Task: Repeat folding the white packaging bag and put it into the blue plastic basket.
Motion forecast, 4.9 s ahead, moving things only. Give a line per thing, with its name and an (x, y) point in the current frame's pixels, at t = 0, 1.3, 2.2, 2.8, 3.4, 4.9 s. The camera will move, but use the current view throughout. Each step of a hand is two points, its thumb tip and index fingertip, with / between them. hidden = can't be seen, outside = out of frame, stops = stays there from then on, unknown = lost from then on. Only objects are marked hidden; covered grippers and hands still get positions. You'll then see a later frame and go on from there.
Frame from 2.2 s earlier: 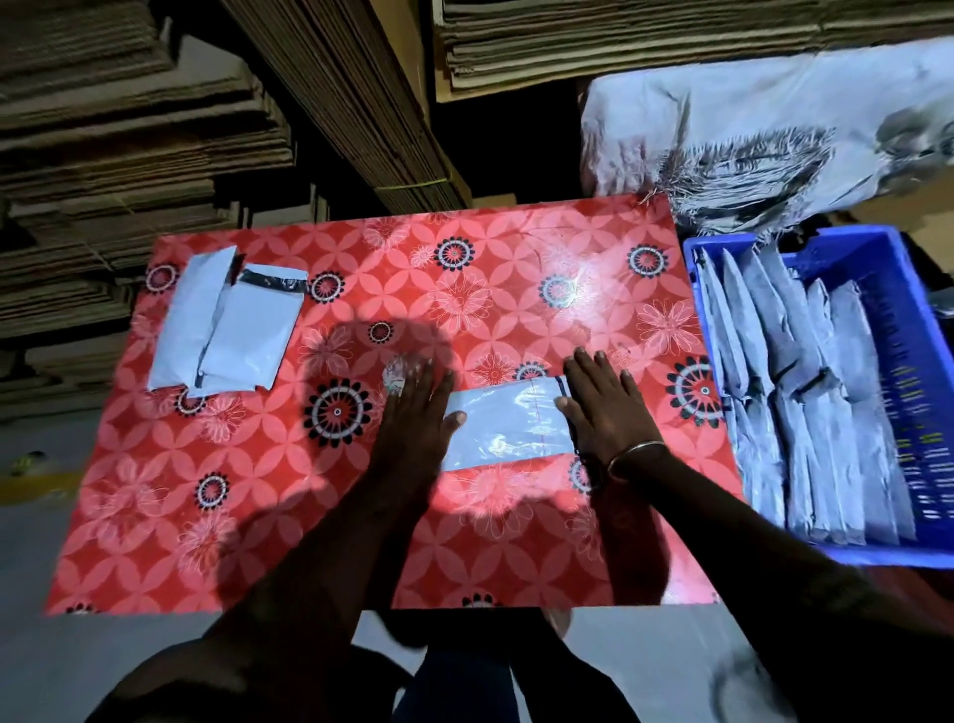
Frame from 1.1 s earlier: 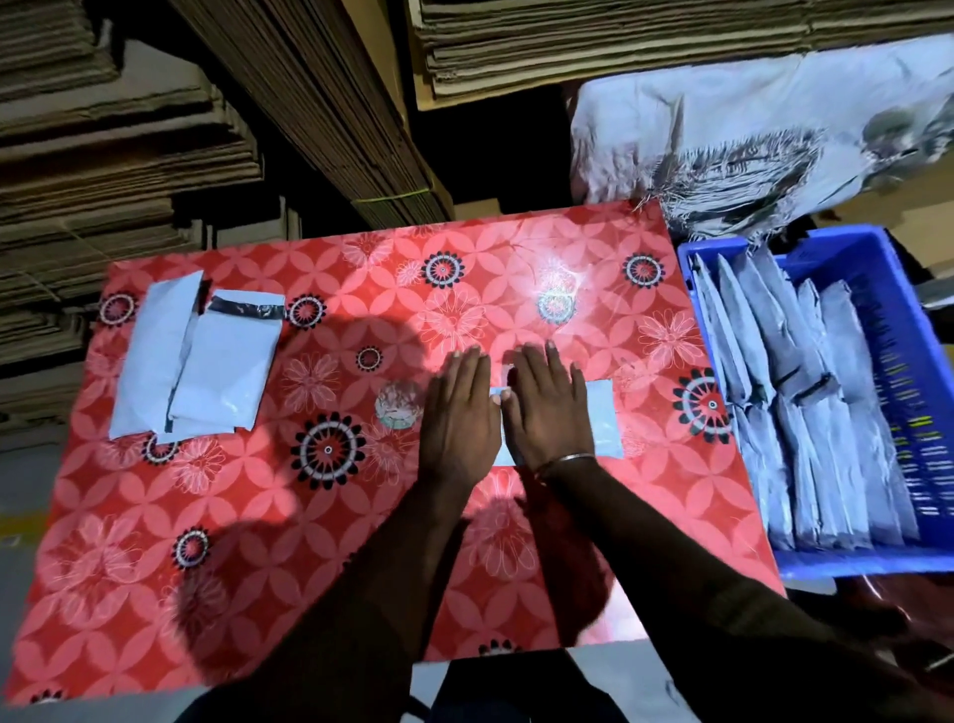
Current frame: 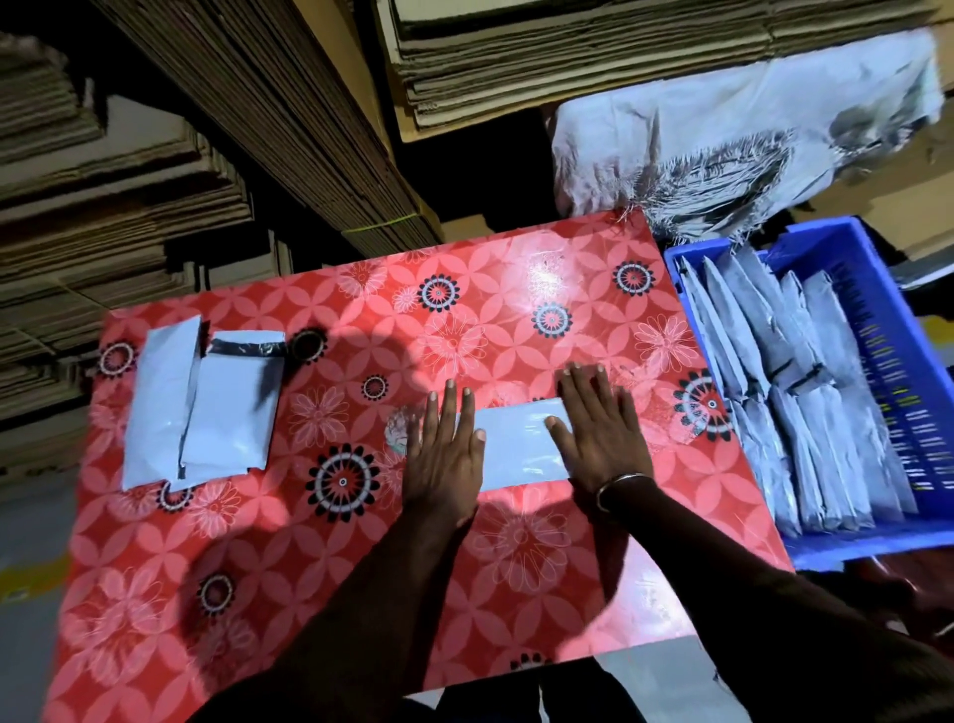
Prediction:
white packaging bag: (514, 444) (849, 334) (781, 312) hidden hidden hidden
white packaging bag: (234, 402) (234, 402) (234, 402) (234, 402) (234, 402) (558, 437)
left hand: (475, 434)/(462, 393) (852, 374)/(843, 343) (766, 329)/(772, 308) (575, 458)/(566, 449) (236, 515)/(226, 487) (502, 476)/(500, 460)
right hand: (555, 417)/(569, 372) (872, 319)/(856, 307) (785, 298)/(776, 288) (669, 297)/(658, 321) (279, 389)/(283, 383) (642, 423)/(638, 383)

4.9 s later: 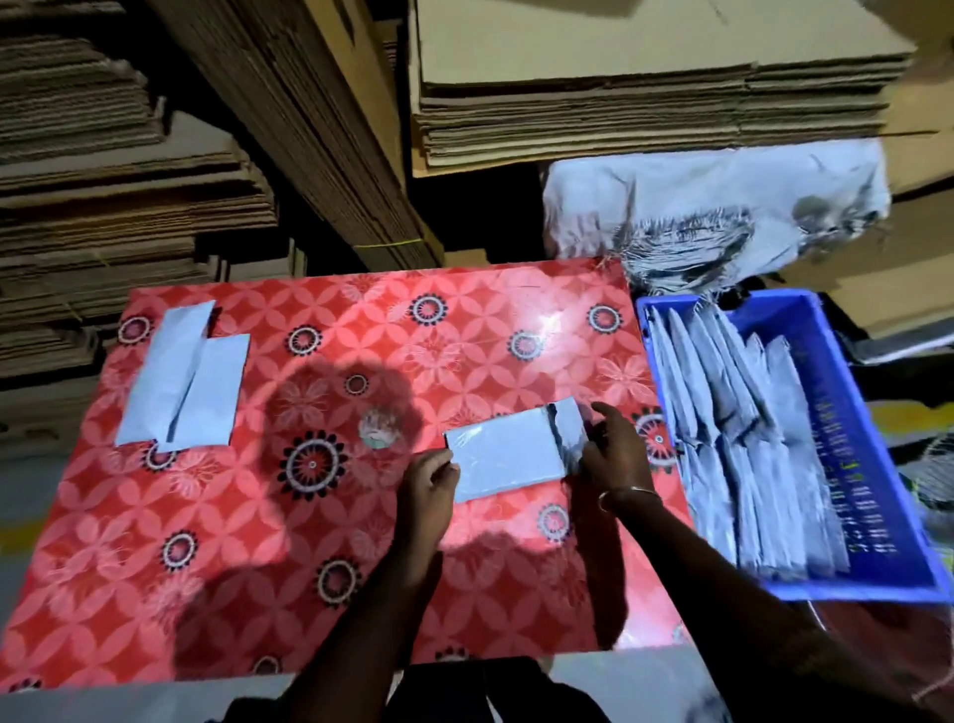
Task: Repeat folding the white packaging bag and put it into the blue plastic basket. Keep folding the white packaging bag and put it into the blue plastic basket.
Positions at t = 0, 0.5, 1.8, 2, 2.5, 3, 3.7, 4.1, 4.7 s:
white packaging bag: (514, 450) (526, 449) (521, 457) (521, 462) (520, 462) (513, 464) (542, 474) (629, 438) (811, 363)
left hand: (455, 475)/(458, 464) (491, 452)/(486, 410) (484, 503)/(491, 485) (492, 508)/(496, 479) (483, 482)/(475, 435) (455, 494)/(439, 440) (507, 488)/(499, 447) (621, 482)/(610, 454) (811, 397)/(816, 373)
right hand: (588, 444)/(593, 410) (506, 444)/(500, 407) (544, 487)/(544, 474) (531, 494)/(527, 466) (517, 473)/(530, 426) (558, 471)/(583, 424) (549, 490)/(563, 482) (642, 444)/(650, 434) (809, 362)/(804, 362)

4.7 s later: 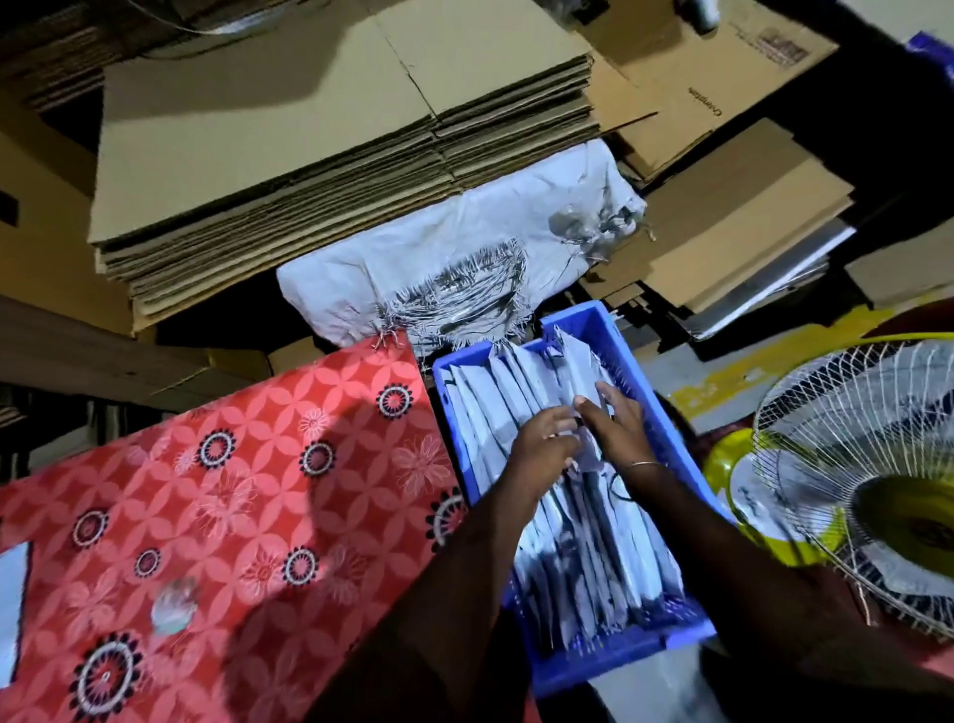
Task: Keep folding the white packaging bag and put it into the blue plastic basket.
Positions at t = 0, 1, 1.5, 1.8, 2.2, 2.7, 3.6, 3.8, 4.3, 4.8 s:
white packaging bag: (586, 395) (538, 394) hidden hidden hidden hidden hidden hidden hidden hidden
white packaging bag: (9, 611) (9, 611) (9, 611) (9, 611) (11, 612) (138, 586) (298, 595) (298, 595) (293, 599) (288, 606)
left hand: (573, 446)/(576, 416) (476, 497)/(476, 478) (184, 695)/(184, 675) outside (3, 678)/outside (89, 666)/(90, 640) (255, 660)/(262, 599) (259, 659)/(247, 599) (238, 655)/(247, 604) (223, 629)/(225, 586)
right hand: (574, 401)/(590, 389) (513, 387)/(507, 385) (204, 580)/(205, 582) (35, 649)/(51, 633) outside (144, 616)/(163, 577) (274, 635)/(277, 581) (283, 632)/(282, 579) (284, 627)/(288, 568) (309, 614)/(314, 557)

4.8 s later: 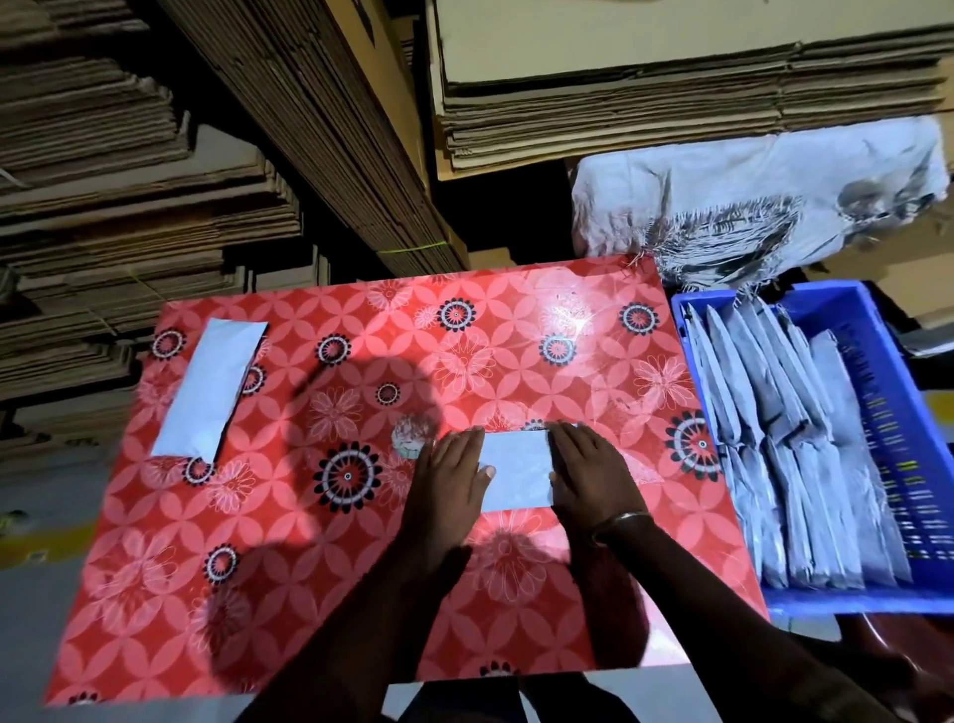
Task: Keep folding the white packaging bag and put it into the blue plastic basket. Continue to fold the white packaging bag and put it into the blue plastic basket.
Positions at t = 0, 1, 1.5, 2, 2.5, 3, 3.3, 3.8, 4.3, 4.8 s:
white packaging bag: (514, 470) (523, 456) (524, 451) (527, 449) (524, 458) (525, 457) (523, 458) (546, 492) (808, 443) (846, 371)
left hand: (488, 464)/(478, 431) (499, 482)/(498, 473) (503, 459)/(493, 417) (500, 456)/(490, 418) (480, 465)/(472, 424) (464, 479)/(452, 435) (471, 464)/(459, 433) (540, 493)/(533, 479) (833, 431)/(812, 427) (889, 339)/(871, 372)
right hand: (555, 478)/(556, 432) (554, 478)/(558, 461) (519, 455)/(515, 414) (520, 454)/(516, 410) (560, 452)/(577, 408) (583, 455)/(600, 415) (582, 484)/(586, 446) (567, 487)/(574, 469) (841, 412)/(830, 392) (867, 364)/(844, 343)

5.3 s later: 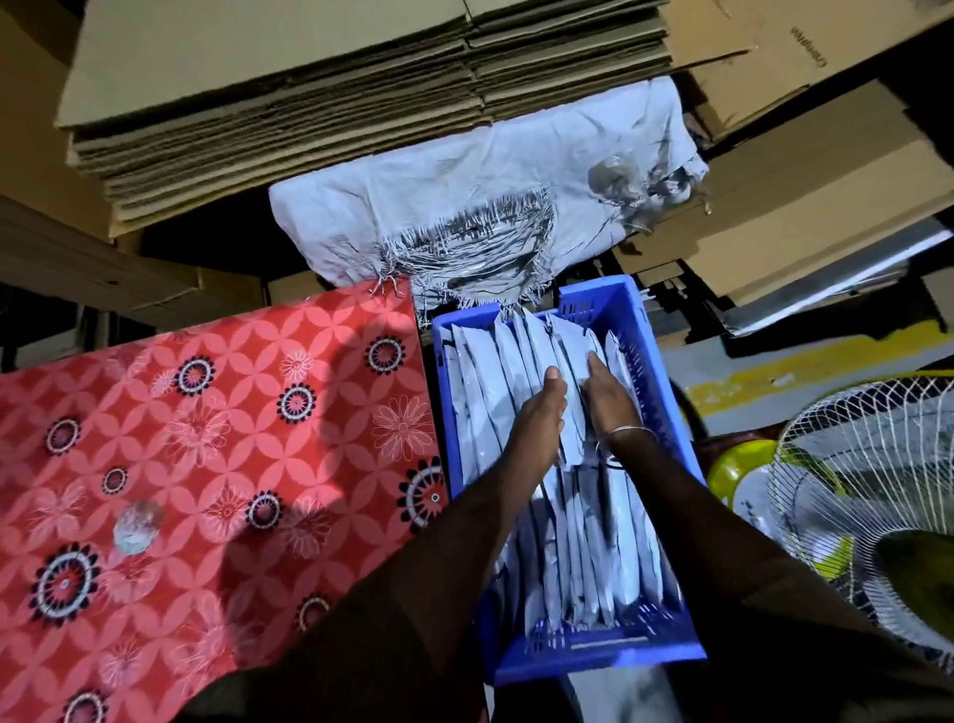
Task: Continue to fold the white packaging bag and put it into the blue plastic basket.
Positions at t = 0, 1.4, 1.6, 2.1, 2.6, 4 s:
long white packaging bag: hidden outside outside (128, 465) (272, 506) (260, 511)
left hand: (555, 372)/(561, 386) outside outside (43, 528)/(49, 497) (203, 531)/(203, 493) (194, 550)/(172, 480)
right hand: (589, 381)/(589, 354) outside outside (62, 476)/(76, 442) (228, 518)/(245, 477) (264, 524)/(275, 482)

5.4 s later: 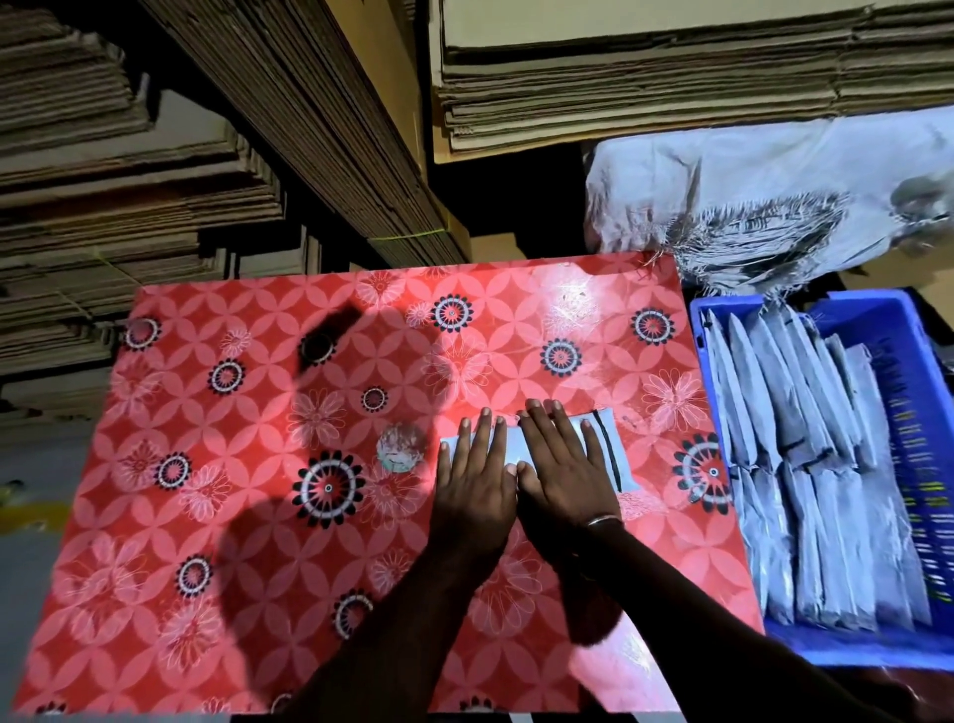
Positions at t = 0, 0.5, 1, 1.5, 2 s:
long white packaging bag: (537, 455) (541, 465) (553, 489) (710, 526) (949, 445)
left hand: (504, 468)/(497, 424) (492, 486)/(482, 441) (509, 526)/(481, 488) (689, 612)/(683, 572) (901, 535)/(894, 503)
right hand: (526, 464)/(529, 414) (586, 485)/(603, 430) (594, 546)/(599, 506) (710, 536)/(733, 502) (948, 462)/(937, 431)

